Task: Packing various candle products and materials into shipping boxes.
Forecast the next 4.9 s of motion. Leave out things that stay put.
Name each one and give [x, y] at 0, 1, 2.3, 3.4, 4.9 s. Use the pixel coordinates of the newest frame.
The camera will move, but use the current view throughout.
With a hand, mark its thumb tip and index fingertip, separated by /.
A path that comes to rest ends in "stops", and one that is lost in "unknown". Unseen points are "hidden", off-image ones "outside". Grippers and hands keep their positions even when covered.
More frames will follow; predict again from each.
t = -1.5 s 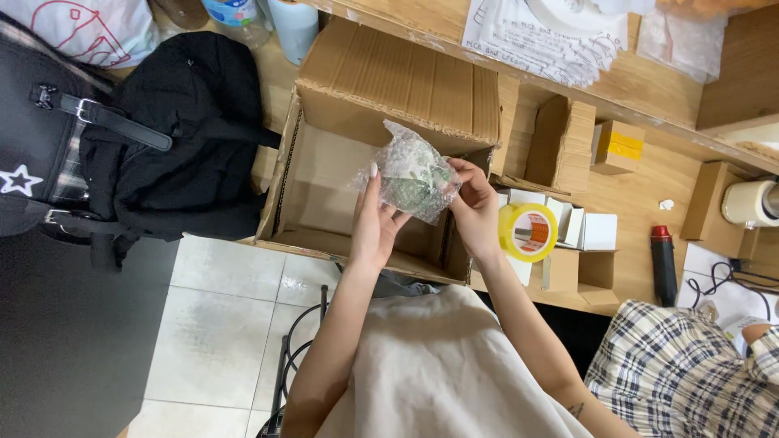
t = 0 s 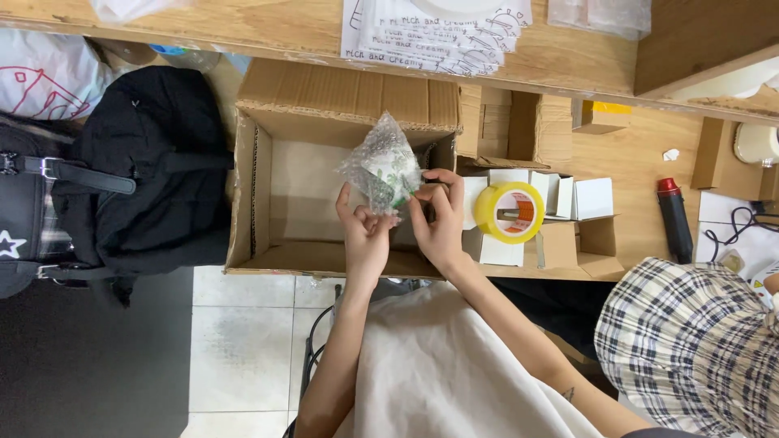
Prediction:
bubble-wrapped green candle: [382, 174] [401, 169] [403, 166] [394, 183] [374, 185]
left hand: [390, 214]/[351, 185] [388, 203]/[381, 196] [398, 199]/[392, 183] [370, 191]/[366, 195] [347, 188]/[342, 185]
right hand: [412, 199]/[420, 199] [424, 190]/[430, 183] [410, 204]/[430, 193] [397, 192]/[412, 180] [400, 192]/[410, 201]

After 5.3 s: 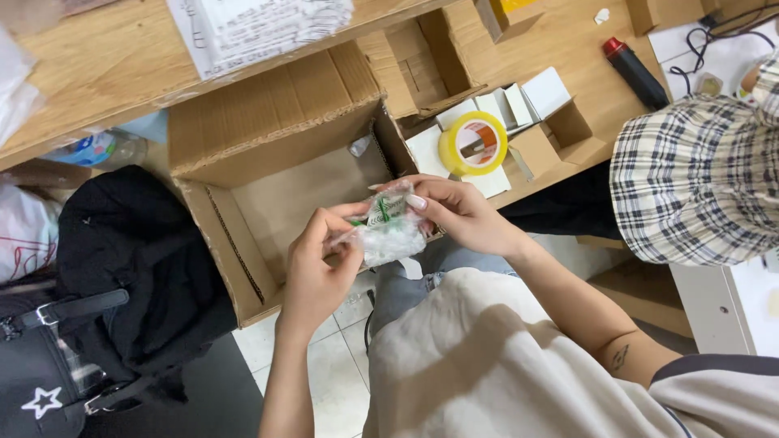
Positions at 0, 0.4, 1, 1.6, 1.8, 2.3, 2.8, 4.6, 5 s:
bubble-wrapped green candle: [387, 229] [460, 216] [608, 212] [637, 164] [615, 122] [575, 127] [585, 124] [652, 103] [581, 133]
small white cardboard box with brown interior: [564, 133] [564, 133] [564, 133] [564, 133] [564, 133] [564, 133] [564, 133] [641, 107] [553, 145]
left hand: [362, 239]/[348, 236] [438, 224]/[424, 205] [594, 224]/[589, 214] [639, 182]/[637, 157] [599, 166]/[594, 152] [557, 201]/[549, 189] [556, 193]/[550, 182] outside [575, 283]/[482, 208]
right hand: [416, 202]/[406, 217] [469, 256]/[466, 201] [598, 233]/[592, 204] [628, 186]/[625, 171] [629, 127]/[627, 122] [583, 122]/[587, 123] [607, 127]/[607, 118] [662, 140]/[658, 126] [602, 182]/[602, 155]

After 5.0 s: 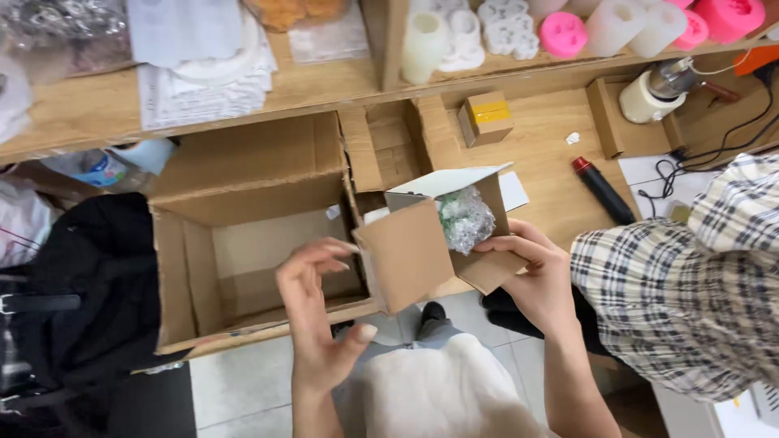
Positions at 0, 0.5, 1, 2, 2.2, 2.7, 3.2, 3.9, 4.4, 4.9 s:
bubble-wrapped green candle: [463, 218] [263, 249] [279, 255] [271, 285] [295, 296] [425, 264] hidden hidden hidden hidden
small white cardboard box with brown interior: [453, 227] [237, 266] [228, 291] [257, 297] [281, 303] [415, 279] [515, 246] [602, 218] [564, 227] [504, 201]
left hand: [370, 335]/[325, 257] [273, 336]/[276, 306] [255, 342]/[260, 287] [228, 274]/[264, 225] [266, 264]/[305, 233] [404, 323]/[401, 226] [505, 253]/[463, 174] [573, 226]/[563, 183] [530, 229]/[537, 195] [450, 230]/[419, 168]
right hand: [487, 266]/[482, 241] [304, 306]/[297, 284] [287, 283]/[347, 203] [276, 286]/[323, 196] [286, 292]/[323, 217] [475, 248]/[483, 205] [552, 222]/[540, 212] [703, 200]/[607, 198] [619, 238]/[606, 219] [467, 257]/[555, 199]

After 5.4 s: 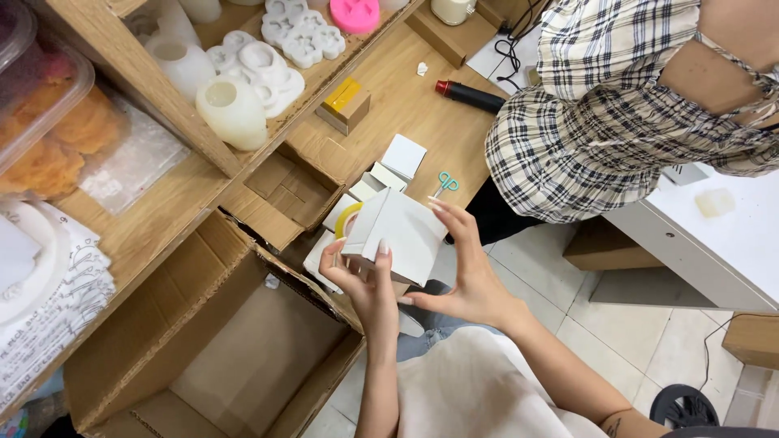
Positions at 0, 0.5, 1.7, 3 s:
small white cardboard box with brown interior: [397, 237] [413, 167] hidden [356, 93]
left hand: [382, 247]/[343, 238] [409, 207]/[329, 194] [403, 229]/[366, 249] [407, 321]/[398, 307]
right hand: [408, 297]/[445, 205] [427, 217]/[451, 142] [372, 93]/[371, 86] [439, 225]/[434, 217]

